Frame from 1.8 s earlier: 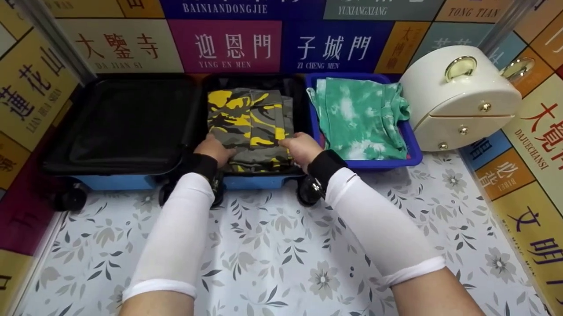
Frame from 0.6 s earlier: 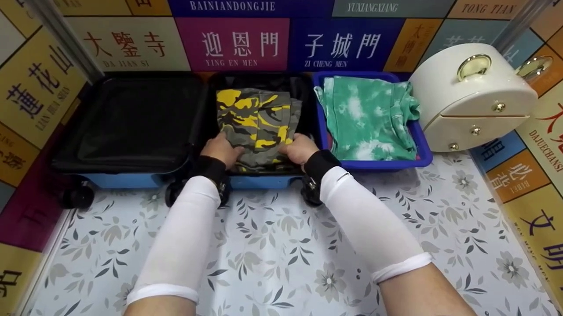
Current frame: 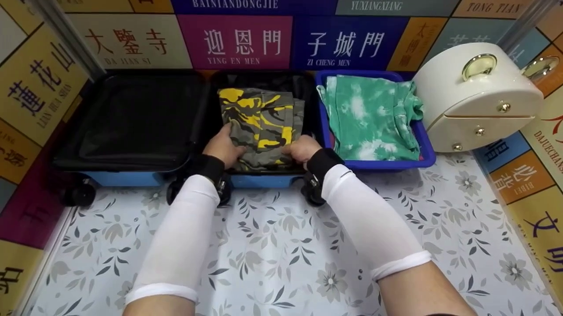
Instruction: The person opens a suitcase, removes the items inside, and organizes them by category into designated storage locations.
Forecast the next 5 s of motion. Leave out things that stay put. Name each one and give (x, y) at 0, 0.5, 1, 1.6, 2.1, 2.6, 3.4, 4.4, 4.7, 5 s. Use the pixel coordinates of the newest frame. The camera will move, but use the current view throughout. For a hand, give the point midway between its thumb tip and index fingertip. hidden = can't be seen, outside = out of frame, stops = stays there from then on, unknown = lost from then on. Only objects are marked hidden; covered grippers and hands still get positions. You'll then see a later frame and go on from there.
folded yellow-gray camouflage shorts: (261, 127) (260, 126) (266, 116) (324, 82) (376, 80) (403, 75) (367, 109) stops
left hand: (243, 130) (245, 126) (249, 117) (304, 94) (354, 91) (369, 92) (348, 126) (328, 147) (305, 150) (308, 155)
right hand: (292, 147) (291, 135) (297, 123) (362, 97) (418, 95) (445, 91) (413, 116) (399, 130) (398, 126) (396, 123)

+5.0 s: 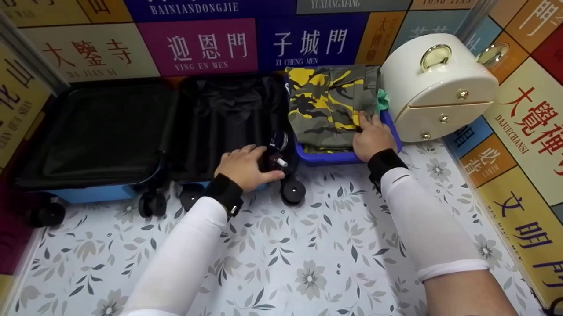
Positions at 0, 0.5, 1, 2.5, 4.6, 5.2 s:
cream half-round drawer with gold knob: (457, 92) (457, 92) (457, 92) (454, 95) (457, 113) (471, 116)
small lip gloss with white cap: (279, 162) (279, 162) (279, 162) (279, 162) hidden (278, 128)
left hand: (279, 155) (275, 156) (275, 156) (277, 156) (276, 121) (279, 126)
right hand: (364, 117) (362, 116) (366, 112) (468, 95) (477, 106) (418, 96)

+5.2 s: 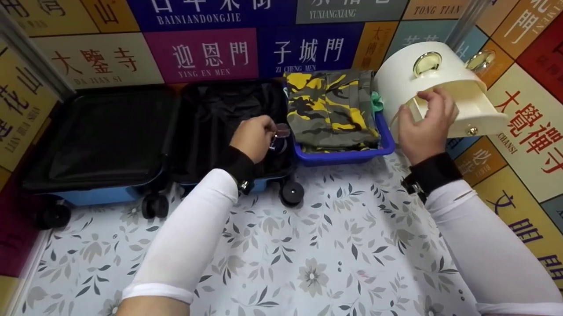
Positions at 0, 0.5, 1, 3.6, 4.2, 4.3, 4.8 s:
cream half-round drawer with gold knob: (466, 115) (466, 115) (466, 115) (443, 96) stops
small lip gloss with white cap: (280, 131) (312, 139) (362, 111) hidden hidden hidden hidden
left hand: (281, 128) (319, 136) (297, 130) unknown
right hand: (412, 99) (313, 137) (362, 111) (455, 100) (438, 114) stops

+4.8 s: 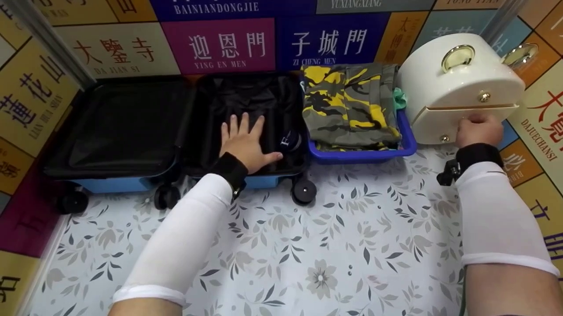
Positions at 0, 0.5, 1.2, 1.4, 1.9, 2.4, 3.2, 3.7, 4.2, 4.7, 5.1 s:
cream rectangular drawer with gold knob: (461, 119) (473, 128) stops
round navy compact marked F: (289, 140) (289, 140) (289, 140) (289, 140) hidden hidden (289, 123) (312, 137) (390, 105) (463, 116) (446, 123)
right hand: (467, 116) (477, 136) (502, 127) (499, 118) (488, 113) (483, 115) (401, 101) (316, 126) (400, 98) (475, 103) (454, 110)

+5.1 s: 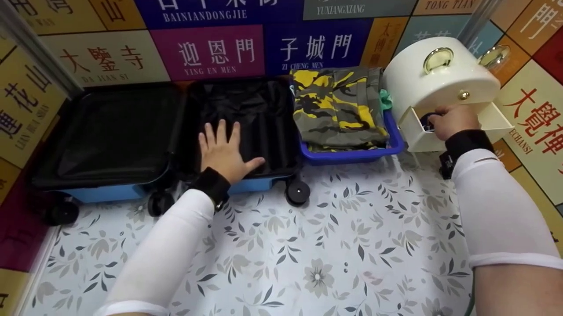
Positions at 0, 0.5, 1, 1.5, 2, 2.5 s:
cream rectangular drawer with gold knob: (454, 130) (454, 130) (455, 128) (450, 122) (444, 117) (443, 115)
right hand: (437, 109) (436, 116) (479, 123) (454, 119) (452, 106) (446, 105)

